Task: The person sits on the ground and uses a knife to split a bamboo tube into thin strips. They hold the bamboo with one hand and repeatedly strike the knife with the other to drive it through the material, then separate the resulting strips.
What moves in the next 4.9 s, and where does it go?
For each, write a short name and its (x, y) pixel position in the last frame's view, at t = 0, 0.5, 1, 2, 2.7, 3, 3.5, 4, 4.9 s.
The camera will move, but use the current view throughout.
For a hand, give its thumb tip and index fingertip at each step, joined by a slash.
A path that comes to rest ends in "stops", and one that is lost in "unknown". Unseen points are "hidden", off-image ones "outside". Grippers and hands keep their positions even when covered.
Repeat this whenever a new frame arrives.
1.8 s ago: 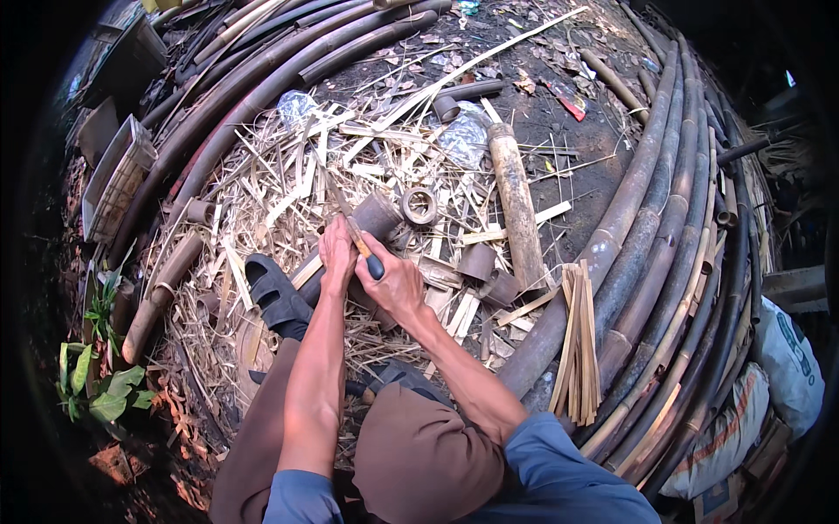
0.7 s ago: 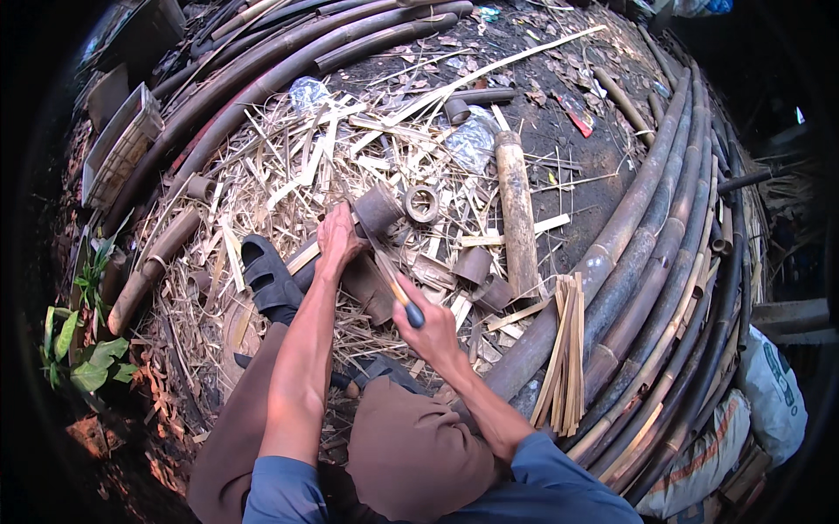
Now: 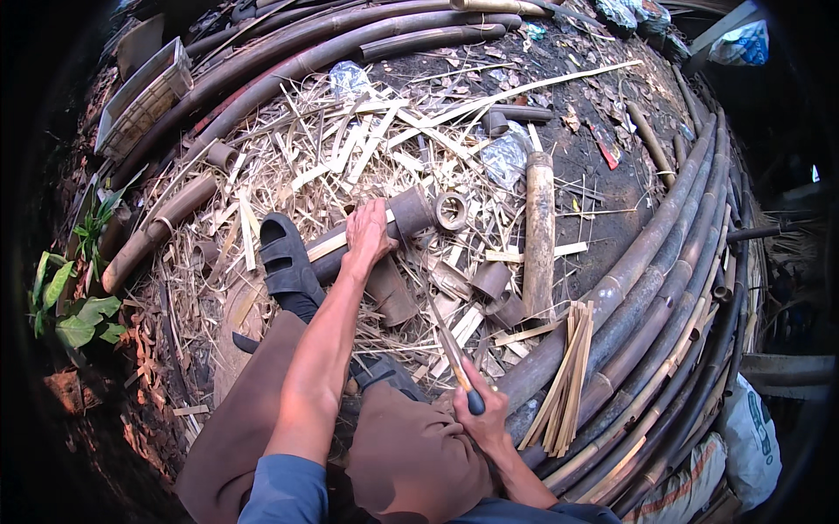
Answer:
hand saw with orange and black handle: (443, 330) (406, 245) (384, 228) (385, 223) (392, 234) (436, 340) (447, 350) (419, 301) (448, 351)
thick dark bamboo tube: (351, 242) (352, 238) (335, 254) (343, 242) (345, 239) (343, 239) (352, 234) (351, 234) (350, 240)
thin flat bamboo strip: (338, 240) (333, 242) (301, 251) hidden hidden hidden hidden (326, 234) (326, 234)
left hand: (392, 243)/(381, 208) (393, 235)/(381, 194) (389, 236)/(376, 222) (371, 250)/(367, 206) (383, 248)/(368, 202) (377, 251)/(367, 205) (377, 245)/(366, 199) stops
right hand: (451, 378)/(460, 345) (418, 283)/(426, 255) (419, 279)/(425, 250) (409, 271)/(420, 245) (410, 289)/(425, 258) (447, 380)/(456, 345) (460, 409)/(471, 377) (439, 364)/(448, 333) (462, 401)/(471, 369)

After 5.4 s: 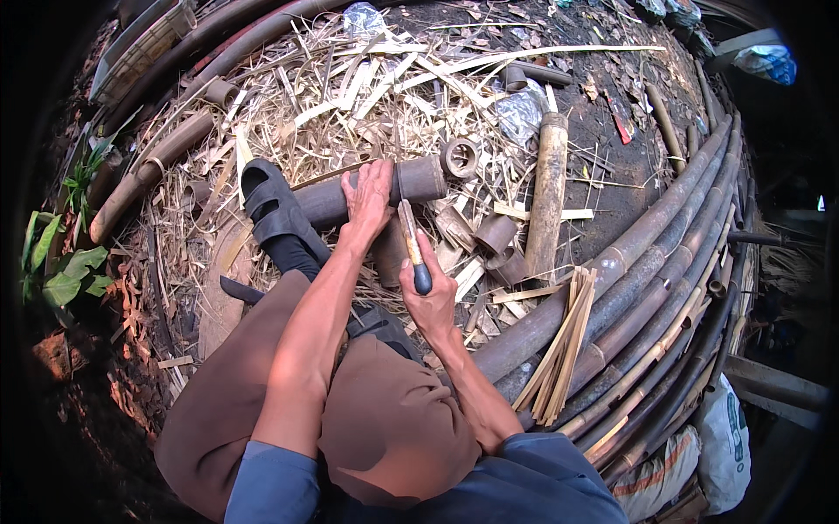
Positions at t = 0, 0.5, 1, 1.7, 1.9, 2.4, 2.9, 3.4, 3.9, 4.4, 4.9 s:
hand saw with orange and black handle: (404, 210) (411, 192) (440, 303) (411, 213) (408, 220) (418, 233) (419, 228) (421, 234) (431, 264) (409, 220) (407, 202)
left hand: (385, 206)/(387, 160) (385, 185)/(386, 149) (384, 195)/(381, 158) (393, 184)/(387, 153) (390, 191)/(385, 155) (381, 182)/(373, 147) (382, 179)/(374, 147) (387, 185)/(379, 148) (383, 186)/(375, 148) (390, 200)/(388, 160) (388, 189)/(383, 149)
right hand: (405, 266)/(422, 233) (414, 243)/(430, 215) (445, 355)/(460, 321) (419, 278)/(435, 245) (419, 286)/(436, 251) (429, 303)/(443, 269) (432, 293)/(445, 259) (432, 295)/(443, 262) (442, 319)/(452, 287) (416, 268)/(429, 236) (416, 262)/(431, 233)

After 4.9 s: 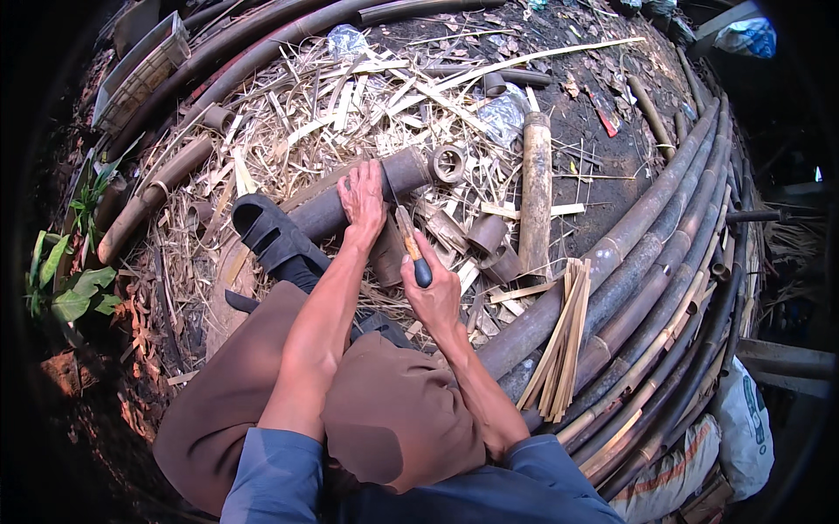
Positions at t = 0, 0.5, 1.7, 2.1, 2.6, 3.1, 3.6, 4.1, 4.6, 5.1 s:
hand saw with orange and black handle: (397, 207) (406, 218) (418, 249) (429, 265) (417, 247) (425, 263) (428, 283) (431, 271) (433, 272) (422, 263)
thick dark bamboo tube: (346, 200) (340, 206) (340, 199) (337, 193) (331, 194) (335, 192) stops
right hand: (409, 263)/(422, 235) (411, 270)/(424, 239) (419, 319)/(437, 279) (435, 342)/(451, 297) (418, 320)/(434, 277) (428, 338)/(445, 294) (431, 354)/(448, 311) (431, 353)/(450, 310) (432, 343)/(449, 302) (425, 342)/(438, 301)

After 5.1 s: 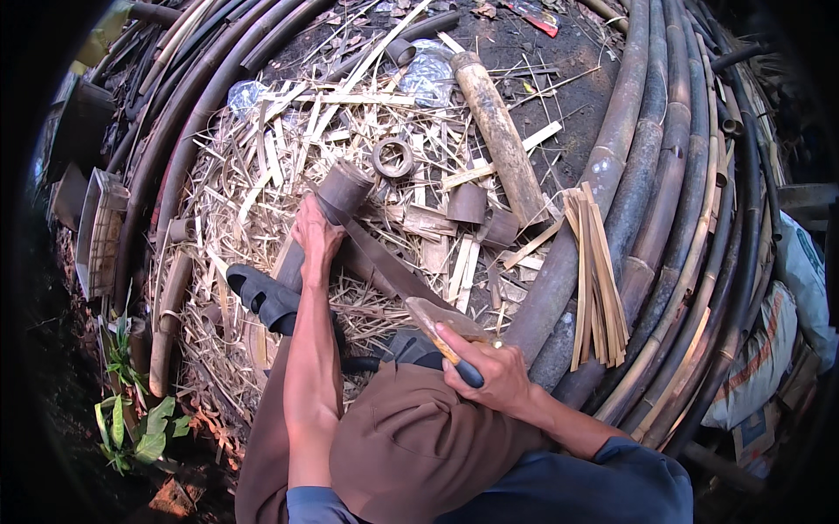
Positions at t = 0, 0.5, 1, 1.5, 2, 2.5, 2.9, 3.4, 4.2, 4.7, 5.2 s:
hand saw with orange and black handle: (400, 283) (397, 282) (397, 281) (396, 275) (395, 273) (393, 268) (412, 289) (411, 283) (418, 278) (415, 275) (408, 269)
thick dark bamboo tube: (307, 238) (305, 241) (308, 242) (305, 242) (308, 238) (308, 239) (304, 243) (309, 241) (335, 234) stops
left hand: (340, 225)/(314, 203) (341, 224)/(316, 203) (343, 223)/(318, 200) (341, 223)/(315, 198) (343, 223)/(314, 197) (346, 223)/(316, 195) (343, 228)/(311, 199) (345, 227)/(314, 199) (379, 181)/(360, 135) stops
right hand: (439, 356)/(430, 315) (440, 349)/(434, 308) (435, 349)/(430, 306) (427, 339)/(421, 298) (428, 336)/(426, 294) (429, 330)/(424, 288) (451, 352)/(444, 314) (448, 344)/(439, 307) (447, 330)/(439, 294) (452, 329)/(445, 291) (444, 317)/(436, 280)

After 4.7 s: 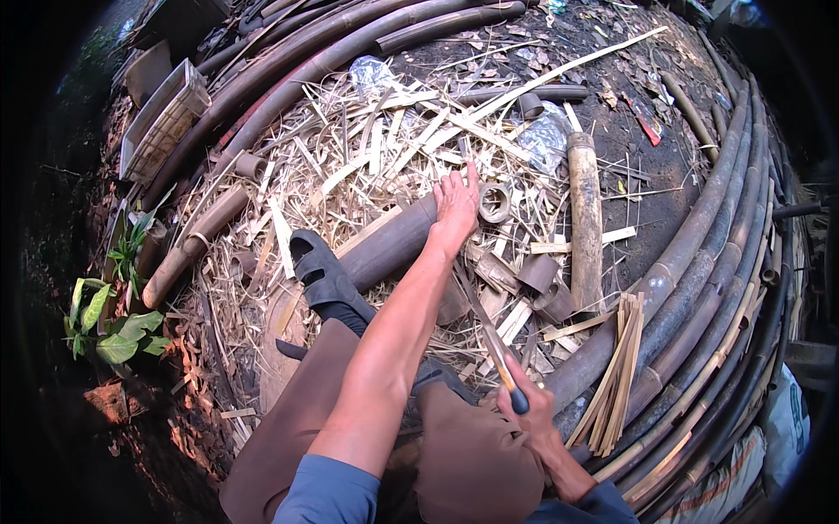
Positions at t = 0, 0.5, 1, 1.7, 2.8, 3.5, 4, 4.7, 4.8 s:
hand saw with orange and black handle: (481, 317) (476, 308) (476, 308) (480, 304) (453, 256) (450, 264) (454, 264) (501, 342) (493, 324)
thick dark bamboo tube: (400, 240) (399, 242) (397, 240) (399, 241) (384, 232) (403, 235) (402, 233) (406, 235) (409, 233)
right hand: (494, 377)/(503, 342) (490, 364)/(498, 329) (491, 365)/(499, 331) (498, 367)/(505, 337) (458, 312)/(468, 278) (460, 299)/(469, 268) (461, 300)/(468, 270) (516, 403)/(523, 375) (508, 389)/(515, 361)

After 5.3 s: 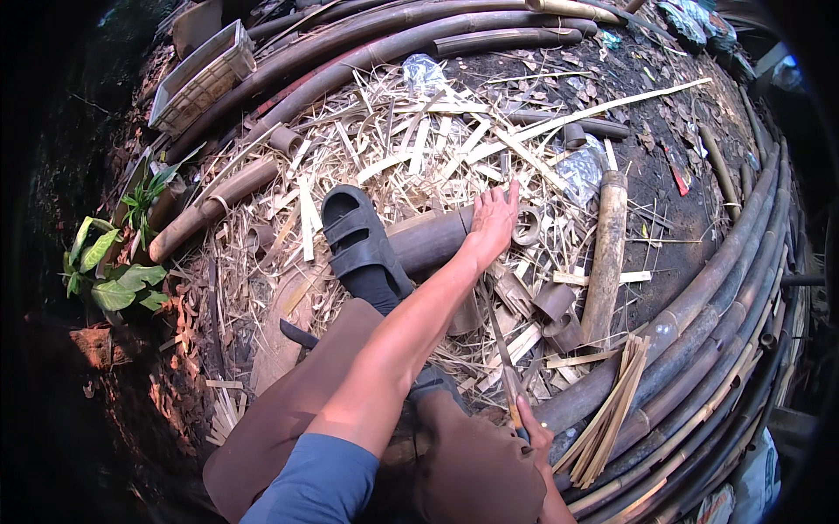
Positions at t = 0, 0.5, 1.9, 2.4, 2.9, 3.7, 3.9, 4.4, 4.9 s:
hand saw with orange and black handle: (502, 351) (504, 355) (487, 315) (507, 362) (517, 374) (520, 254) (497, 234) stops
thick dark bamboo tube: (430, 241) (424, 243) (413, 250) (413, 250) (413, 250) (413, 250) (413, 250) (405, 251) (388, 324)
short bamboo ring offcut: hidden hidden (478, 223) (479, 214) (487, 202) (417, 128) stops
left hand: (499, 223)/(510, 179) (499, 223)/(509, 183) (508, 225)/(522, 188) (507, 216)/(516, 183) (514, 205)/(522, 172) (254, 364)/(239, 321) (278, 438)/(265, 416) (324, 453)/(318, 441) (373, 255)/(376, 231)
right hand: (506, 414)/(520, 388) (510, 424)/(522, 398) (499, 374)/(514, 346) (515, 424)/(530, 397) (524, 420)/(537, 394) (514, 332)/(529, 308) (484, 284)/(495, 266) (462, 221)/(469, 227) (450, 309)/(458, 309)

